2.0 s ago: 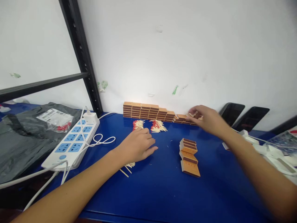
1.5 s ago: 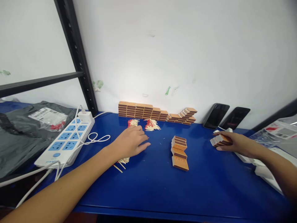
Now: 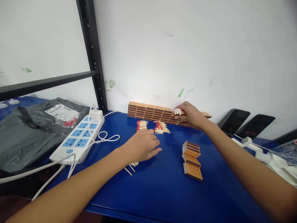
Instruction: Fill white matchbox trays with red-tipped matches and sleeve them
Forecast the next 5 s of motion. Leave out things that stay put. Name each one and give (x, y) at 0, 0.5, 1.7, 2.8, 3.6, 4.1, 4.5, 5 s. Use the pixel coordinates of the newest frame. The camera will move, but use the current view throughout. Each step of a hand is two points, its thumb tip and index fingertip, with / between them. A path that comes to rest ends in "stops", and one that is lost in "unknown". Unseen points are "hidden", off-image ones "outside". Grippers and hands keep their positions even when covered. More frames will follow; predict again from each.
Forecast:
single orange matchbox: hidden hidden (191, 115) (180, 114) (186, 136) stops
left hand: (162, 150)/(156, 147) (161, 150)/(155, 147) (162, 150)/(156, 147) (136, 107)/(127, 111) (128, 112)/(122, 108) (127, 107)/(125, 107) (127, 107)/(125, 110) (126, 109)/(124, 112)
right hand: (174, 116)/(174, 112) (174, 113)/(176, 109) (182, 114)/(189, 117) (177, 113)/(180, 118) (185, 131)/(189, 133) (183, 123)/(186, 118) (184, 122)/(183, 119) (183, 121)/(183, 117)

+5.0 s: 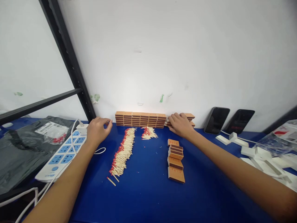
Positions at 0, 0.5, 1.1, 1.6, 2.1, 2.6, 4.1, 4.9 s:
row of orange matchbox sleeves: (176, 164) (176, 164) (176, 164) (176, 164) (176, 164) (176, 163) (181, 138) (181, 138)
single orange matchbox: (174, 142) (174, 142) (172, 131) (168, 126) stops
small bunch of orange matchbox sleeves: (169, 122) (197, 144) (197, 145) (197, 145) (197, 145) (197, 145) (198, 142) (191, 139)
left hand: (111, 121)/(111, 124) (112, 121)/(111, 124) (112, 122)/(111, 123) (114, 124)/(113, 125) (114, 124)/(113, 124) (113, 122)/(112, 123) (116, 124)/(115, 126) (118, 123)/(116, 125)
right hand: (169, 125)/(169, 121) (191, 140)/(192, 135) (170, 135)/(170, 130) (169, 128)/(169, 125) (170, 125)/(172, 127) (173, 181)/(169, 147) (196, 147)/(197, 143) (215, 137)/(219, 136)

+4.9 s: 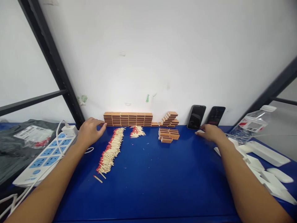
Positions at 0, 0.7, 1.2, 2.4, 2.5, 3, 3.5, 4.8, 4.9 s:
white matchbox tray: (200, 133) (162, 135) (136, 158) (141, 157) (142, 159) (141, 160) (141, 160) (141, 156) (141, 157)
pinch of red-tipped matches: hidden hidden hidden (151, 147) (150, 147) (151, 149) (151, 150) (142, 157) (142, 158)
left hand: (105, 123)/(104, 125) (125, 135)/(124, 133) (135, 165)/(134, 150) (141, 163)/(138, 157) (141, 165)/(138, 158) (140, 167)/(138, 160) (139, 166)/(137, 161) (140, 160)/(139, 156) (140, 160)/(138, 156)
right hand: (196, 132)/(199, 131) (161, 138)/(160, 128) (141, 135)/(142, 132) (151, 147)/(151, 148) (150, 147)/(151, 149) (153, 151)/(156, 152) (153, 148)/(155, 150) (145, 156)/(146, 159) (144, 157)/(145, 160)

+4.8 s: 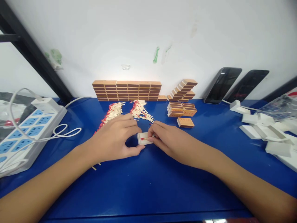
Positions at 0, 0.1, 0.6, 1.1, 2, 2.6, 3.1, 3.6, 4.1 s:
white matchbox tray: (145, 139) (145, 139) (143, 141) (143, 146) (144, 146) (145, 140) stops
pinch of red-tipped matches: (147, 139) (146, 140) (144, 145) (143, 151) (145, 150) (146, 144) hidden hidden hidden
pinch of red-tipped matches: (155, 134) (155, 134) (155, 134) (153, 135) (152, 136) (146, 139) (145, 141) stops
left hand: (144, 143)/(142, 137) (144, 143)/(141, 138) (139, 146)/(137, 143) (138, 151)/(138, 147) (141, 152)/(138, 146) (142, 145)/(138, 140) stops
right hand: (151, 138)/(152, 141) (149, 139)/(150, 142) (153, 126)/(167, 133) (154, 134)/(159, 138) (153, 135)/(157, 138) (150, 137)/(151, 141) (147, 139)/(149, 140) (148, 139)/(148, 140) (158, 126)/(159, 128)

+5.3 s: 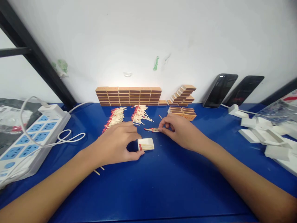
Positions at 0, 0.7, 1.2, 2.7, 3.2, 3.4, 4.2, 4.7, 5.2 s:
pinch of red-tipped matches: (154, 129) (154, 131) (154, 130) (154, 132) (154, 133) (153, 133) (145, 144) hidden hidden
right hand: (160, 128)/(161, 130) (160, 131)/(162, 133) (159, 130)/(162, 134) (157, 132)/(157, 133) (157, 131)/(156, 133) (156, 131)/(156, 133) (154, 132)/(153, 133) (156, 130)/(156, 132) (159, 130)/(159, 129)

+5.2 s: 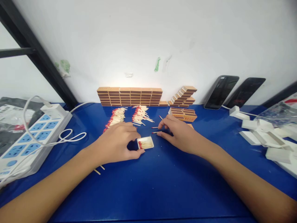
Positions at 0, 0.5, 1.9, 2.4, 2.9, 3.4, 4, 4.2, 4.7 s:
red-tipped match: (161, 118) (161, 118) (161, 119) (160, 120) (159, 122) (148, 131) hidden hidden hidden
right hand: (159, 131)/(160, 130) (159, 128)/(159, 130) (169, 117)/(168, 118) (164, 118)/(167, 120) (166, 119)/(166, 120) (150, 130)/(152, 134) (162, 121)/(165, 120) (156, 123)/(158, 126) (152, 120)/(153, 119)

